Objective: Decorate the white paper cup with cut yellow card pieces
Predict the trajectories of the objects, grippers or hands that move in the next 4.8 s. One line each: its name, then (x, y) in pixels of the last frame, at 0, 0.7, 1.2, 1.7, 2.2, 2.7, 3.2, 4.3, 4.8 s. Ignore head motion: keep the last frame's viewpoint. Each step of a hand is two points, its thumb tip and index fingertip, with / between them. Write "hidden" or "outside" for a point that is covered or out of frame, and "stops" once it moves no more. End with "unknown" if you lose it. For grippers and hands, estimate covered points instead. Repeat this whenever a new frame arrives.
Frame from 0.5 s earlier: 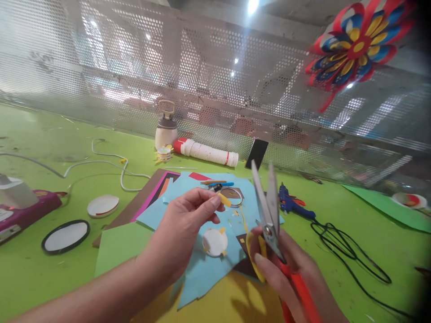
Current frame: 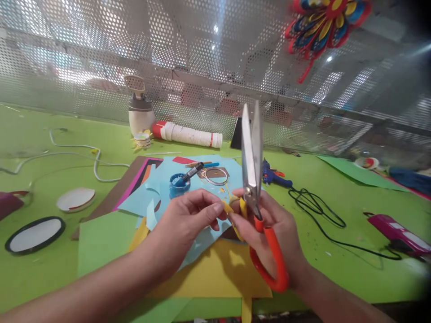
scissors with red and yellow handles: (253, 199) (251, 199) (242, 217) (237, 226) (249, 202) (248, 200) (244, 200) (234, 213) (229, 219)
small yellow card piece: (227, 208) (228, 215) (223, 211) (224, 212) (224, 214) (227, 215) (206, 182) (188, 167) (188, 167)
left hand: (226, 203)/(223, 212) (229, 210)/(224, 218) (230, 209)/(222, 233) (226, 217)/(227, 236) (224, 212)/(222, 235) (232, 215)/(228, 228) (210, 181)/(207, 191) (192, 165)/(190, 174) (191, 166)/(193, 174)
right hand: (227, 217)/(234, 196) (233, 218)/(232, 199) (231, 222)/(227, 201) (224, 233)/(220, 208) (233, 218)/(233, 201) (232, 223)/(231, 199) (231, 215)/(227, 201) unknown

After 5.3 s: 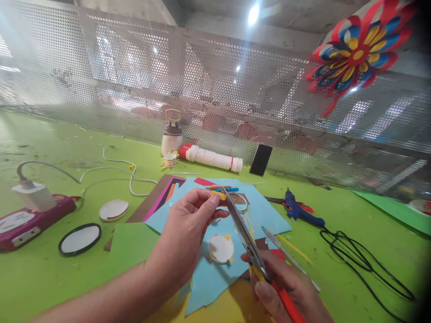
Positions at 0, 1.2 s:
right hand: (254, 279)/(238, 260) (254, 281)/(240, 271)

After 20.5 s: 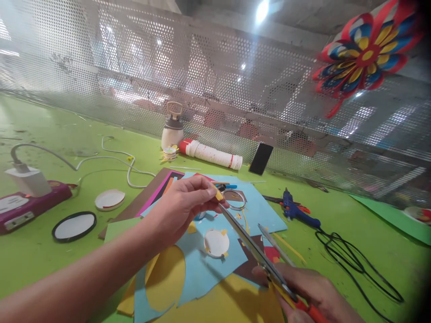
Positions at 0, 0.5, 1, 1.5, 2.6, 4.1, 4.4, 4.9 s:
scissors with red and yellow handles: hidden (280, 259) (272, 261) (267, 262) hidden (265, 261) stops
small yellow card piece: (219, 195) (220, 194) (227, 198) (231, 204) (230, 204) stops
left hand: (220, 189)/(218, 196) (222, 188)/(219, 196) (227, 193)/(224, 203) (232, 198)/(229, 209) (232, 198)/(228, 207) (231, 199)/(226, 210) stops

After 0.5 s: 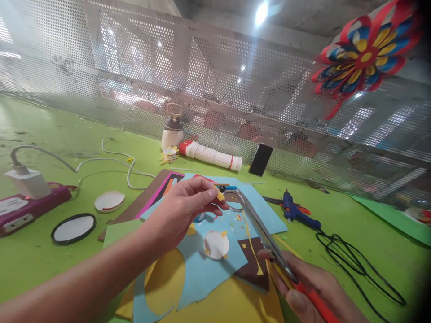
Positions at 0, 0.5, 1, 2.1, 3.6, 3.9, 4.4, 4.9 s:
scissors with red and yellow handles: (280, 262) (273, 264) (268, 265) hidden (266, 264) (265, 264) (265, 264) (285, 245)
small yellow card piece: (220, 196) (227, 200) (231, 206) (230, 206) (228, 207) (228, 208) (228, 208) (237, 225)
left hand: (222, 190)/(219, 198) (227, 195)/(224, 205) (232, 200)/(229, 211) (232, 200)/(228, 209) (231, 201)/(226, 212) (231, 201)/(226, 213) (231, 202)/(225, 212) (243, 225)/(240, 231)
right hand: (281, 287)/(256, 248) (279, 294)/(251, 259) (274, 295)/(249, 258) unknown

